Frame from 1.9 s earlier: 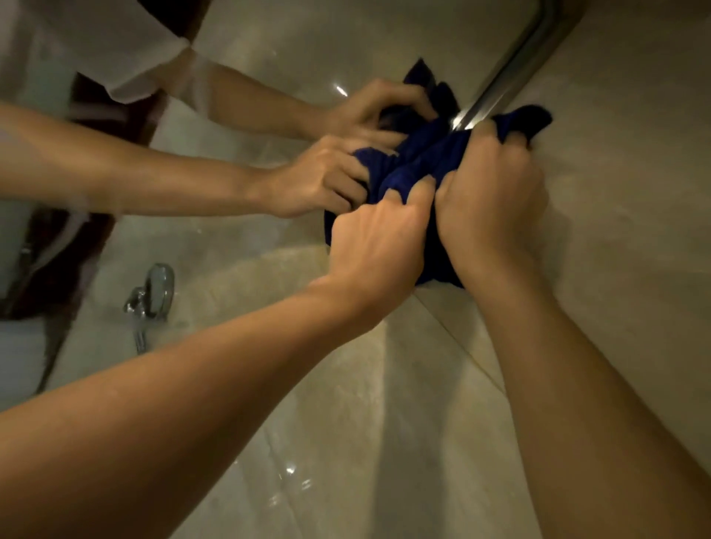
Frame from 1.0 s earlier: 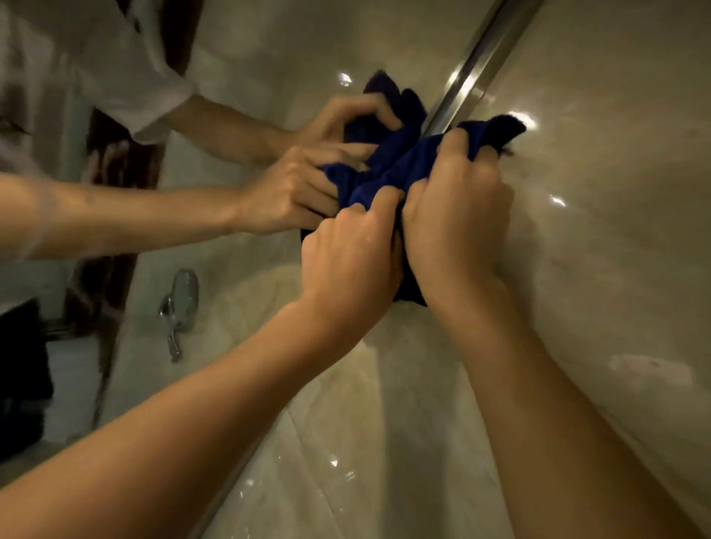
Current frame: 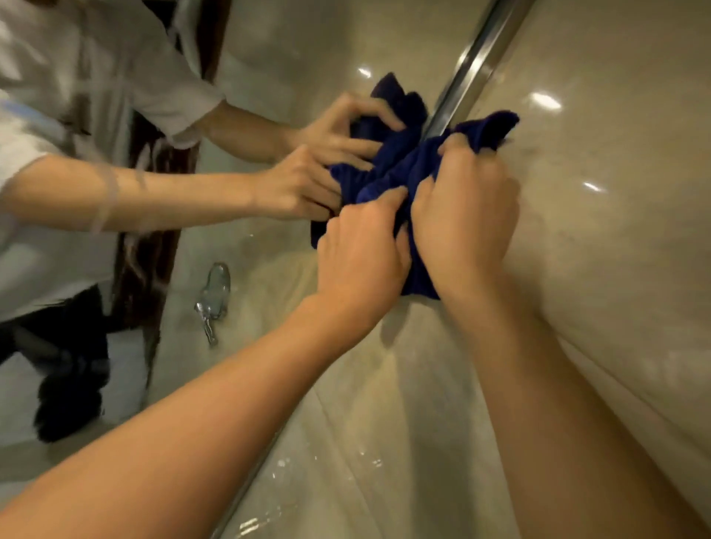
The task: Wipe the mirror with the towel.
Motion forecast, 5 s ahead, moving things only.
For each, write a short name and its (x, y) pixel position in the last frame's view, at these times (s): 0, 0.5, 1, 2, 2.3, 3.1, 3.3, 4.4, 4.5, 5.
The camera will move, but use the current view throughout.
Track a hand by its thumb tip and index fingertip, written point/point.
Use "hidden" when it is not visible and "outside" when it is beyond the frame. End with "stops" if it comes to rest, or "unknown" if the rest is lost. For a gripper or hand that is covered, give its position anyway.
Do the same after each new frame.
dark blue towel: (413, 180) (336, 313) (376, 239) (348, 292) (321, 335) (328, 326) (318, 348) (285, 430) (274, 442) (261, 474)
left hand: (404, 214)/(407, 176) (332, 349)/(341, 320) (370, 276)/(375, 239) (343, 328)/(338, 295) (314, 374)/(316, 344) (319, 368)/(326, 328) (307, 386)/(314, 345) (276, 437)/(294, 414) (268, 449)/(285, 428) (255, 471)/(264, 443)
right hand: (442, 161)/(449, 141) (339, 325)/(351, 311) (398, 231)/(409, 213) (360, 293)/(369, 273) (321, 354)/(332, 342) (339, 325)/(350, 312) (323, 348)/(334, 337) (295, 401)/(300, 391) (289, 414)/(293, 405) (269, 464)/(273, 447)

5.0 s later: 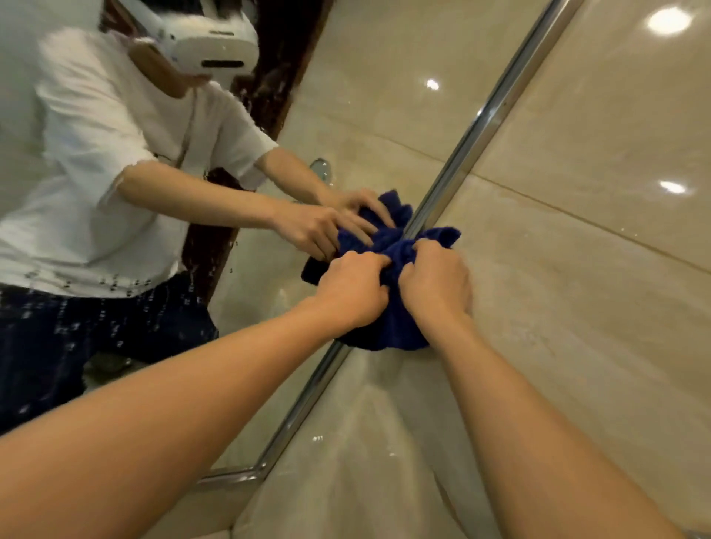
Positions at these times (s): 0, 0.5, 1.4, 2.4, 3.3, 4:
dark blue towel: (393, 289) (420, 232) (494, 128) (399, 258) (388, 289) (323, 373)
left hand: (386, 284)/(394, 262) (411, 238)/(426, 224) (472, 133)/(476, 118) (392, 265)/(397, 239) (368, 296)/(368, 263) (312, 391)/(321, 356)
right hand: (414, 260)/(414, 252) (448, 197)/(447, 195) (515, 74)/(520, 71) (418, 228)/(425, 217) (407, 252)/(410, 237) (342, 352)/(349, 344)

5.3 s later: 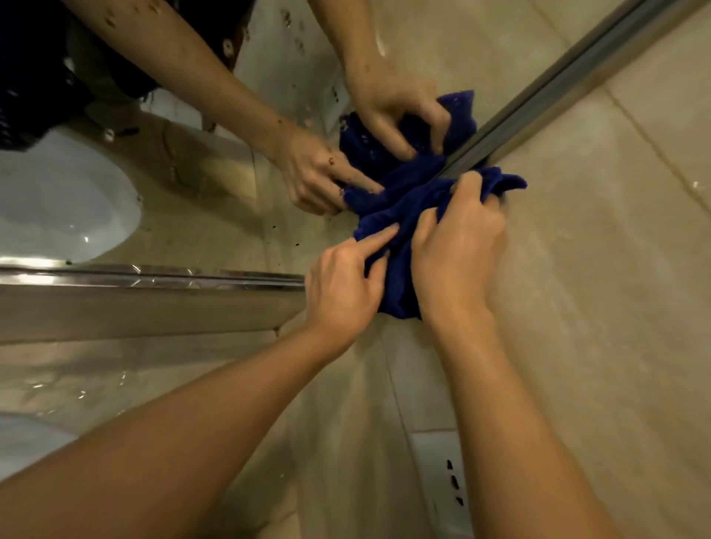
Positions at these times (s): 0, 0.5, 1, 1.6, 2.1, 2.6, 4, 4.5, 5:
dark blue towel: (407, 231) (326, 303) (326, 300) (298, 330) (284, 363) (133, 397) hidden hidden hidden
left hand: (383, 253)/(392, 219) (315, 312)/(321, 288) (323, 308)/(323, 278) (276, 337)/(288, 307) (258, 363)/(269, 336) (106, 363)/(116, 350) unknown
right hand: (446, 203)/(455, 192) (351, 277)/(353, 267) (355, 272)/(359, 267) (326, 302)/(328, 292) (301, 333)/(302, 311) (183, 355)/(184, 335) unknown

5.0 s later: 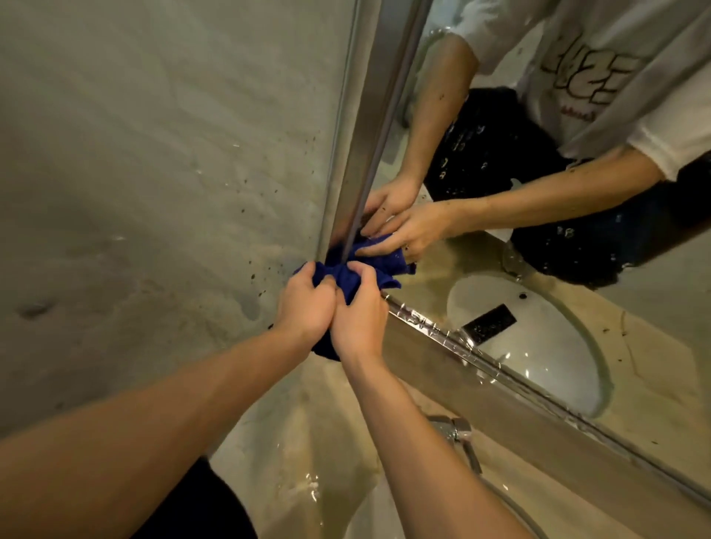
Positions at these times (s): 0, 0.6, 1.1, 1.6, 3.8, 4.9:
dark blue towel: (338, 287) (334, 277) (347, 236) (341, 280) (368, 190) (386, 60)
left hand: (332, 277)/(330, 269) (359, 264)/(324, 236) (352, 238)/(332, 194) (334, 271)/(321, 247) (330, 190)/(341, 150) (364, 92)/outside
right hand: (336, 283)/(348, 262) (347, 273)/(341, 276) (351, 237)/(369, 216) (332, 283)/(343, 268) (366, 200)/(386, 170) (408, 66)/(417, 3)

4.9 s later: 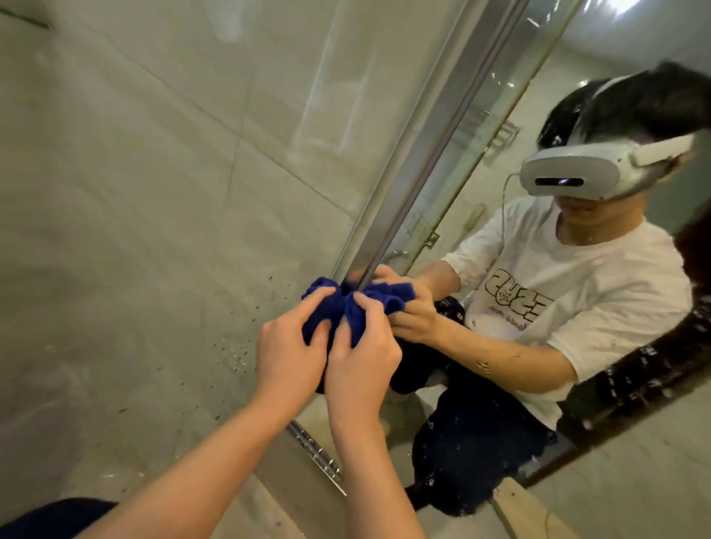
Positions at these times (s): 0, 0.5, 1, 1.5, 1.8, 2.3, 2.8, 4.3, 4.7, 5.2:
dark blue towel: (337, 313) (442, 150) (386, 231) outside (484, 62) (502, 40) outside (502, 81) outside outside
left hand: (323, 324)/(334, 287) (429, 105)/(441, 65) (374, 226)/(381, 191) outside (473, 14)/(469, 10) outside outside (470, 2)/outside outside outside
right hand: (347, 318)/(354, 296) (478, 107)/(488, 68) (400, 224)/(405, 198) outside (497, 60)/(503, 22) outside outside outside outside outside

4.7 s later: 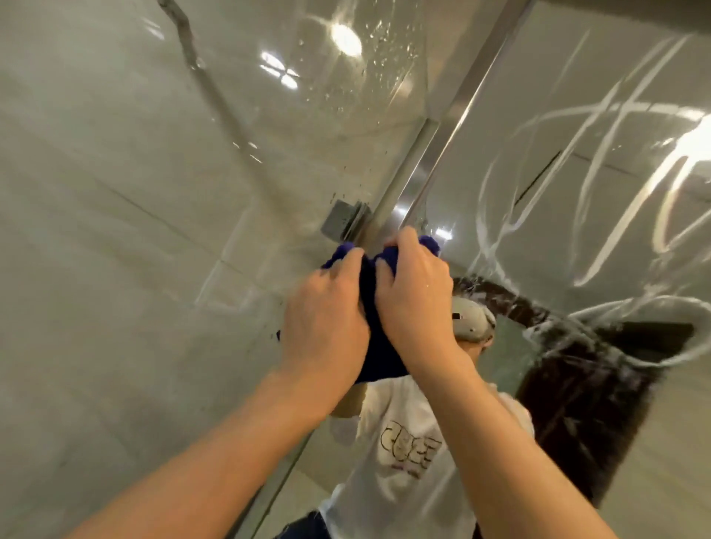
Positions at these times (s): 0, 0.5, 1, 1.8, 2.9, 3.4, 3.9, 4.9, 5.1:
dark blue towel: (371, 309) (345, 331) (323, 357) (366, 272) hidden (452, 141) (431, 171) (497, 76) (517, 47)
left hand: (359, 272)/(362, 243) (320, 347)/(336, 297) (307, 360)/(312, 322) (356, 260)/(355, 243) unknown
right hand: (383, 251)/(387, 247) (359, 294)/(355, 291) (331, 341)/(330, 330) (376, 276)/(374, 260) unknown

